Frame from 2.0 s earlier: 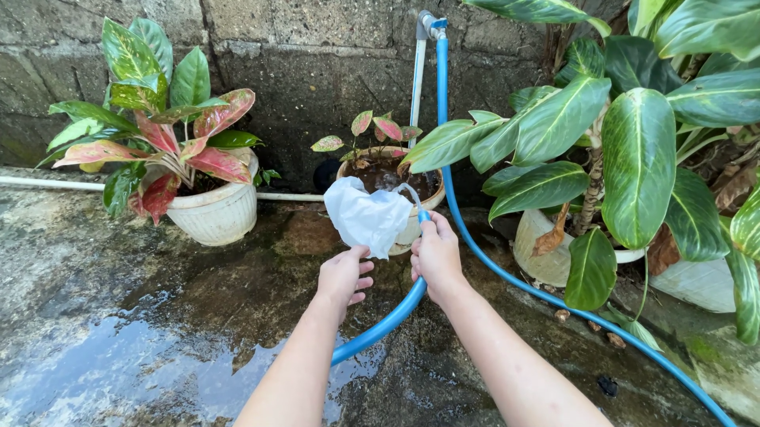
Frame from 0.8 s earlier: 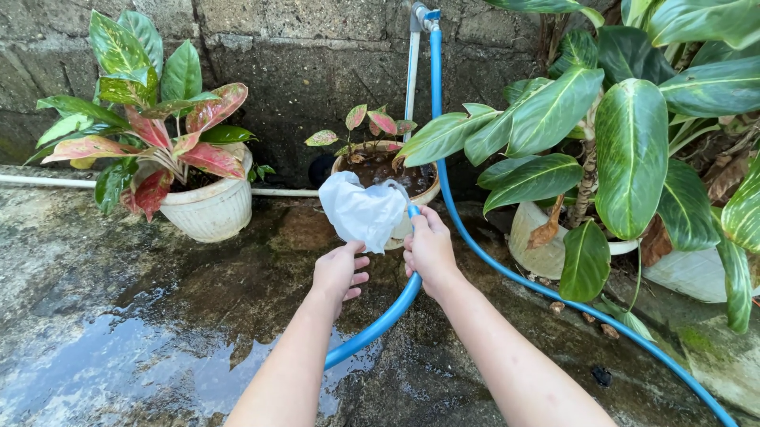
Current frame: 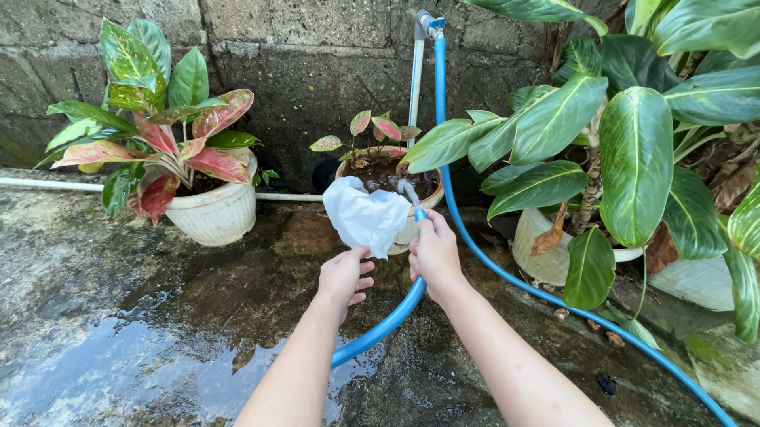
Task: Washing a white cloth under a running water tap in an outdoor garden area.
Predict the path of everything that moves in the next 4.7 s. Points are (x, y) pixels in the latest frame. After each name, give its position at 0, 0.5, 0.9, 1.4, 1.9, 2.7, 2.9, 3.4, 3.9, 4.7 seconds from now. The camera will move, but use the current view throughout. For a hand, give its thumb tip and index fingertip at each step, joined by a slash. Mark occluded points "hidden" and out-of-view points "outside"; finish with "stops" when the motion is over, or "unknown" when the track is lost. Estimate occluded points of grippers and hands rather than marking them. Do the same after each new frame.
blue garden hose: (410, 302) (411, 301) (412, 300) (409, 301) (412, 300) (409, 301) (407, 302) (410, 302) (416, 302) (426, 308)
left hand: (365, 250)/(370, 253) (365, 251)/(370, 255) (363, 251)/(369, 255) (363, 252)/(368, 255) (364, 252)/(369, 256) (366, 251)/(372, 255) (367, 251)/(372, 255) (391, 242)/(398, 251) (373, 225)/(378, 233) (383, 228)/(389, 237)
right hand: (421, 220)/(415, 211) (425, 219)/(419, 209) (426, 220)/(421, 211) (421, 222)/(414, 212) (429, 218)/(423, 211) (420, 220)/(414, 212) (419, 221)/(412, 212) (430, 227)/(416, 218) (434, 227)/(422, 216) (442, 227)/(431, 218)

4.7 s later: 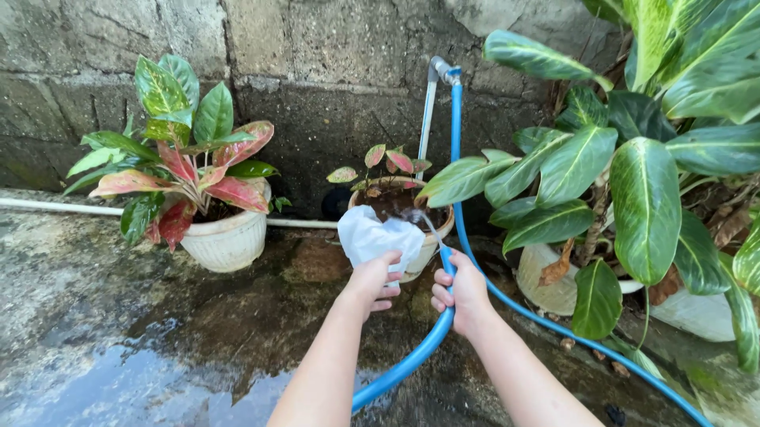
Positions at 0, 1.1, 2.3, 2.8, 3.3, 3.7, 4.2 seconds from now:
blue garden hose: (438, 332) (426, 333) (422, 334) stops
left hand: (396, 254)/(399, 262) (381, 268)/(387, 283) (371, 270)/(383, 286) (367, 270)/(382, 287) (373, 271)/(389, 286) (384, 256)/(394, 271) (389, 260)/(402, 278)
right hand: (453, 254)/(441, 245) (443, 259)/(429, 250) (439, 258)/(425, 250) (441, 257)/(429, 247) (438, 257)/(426, 249) stops

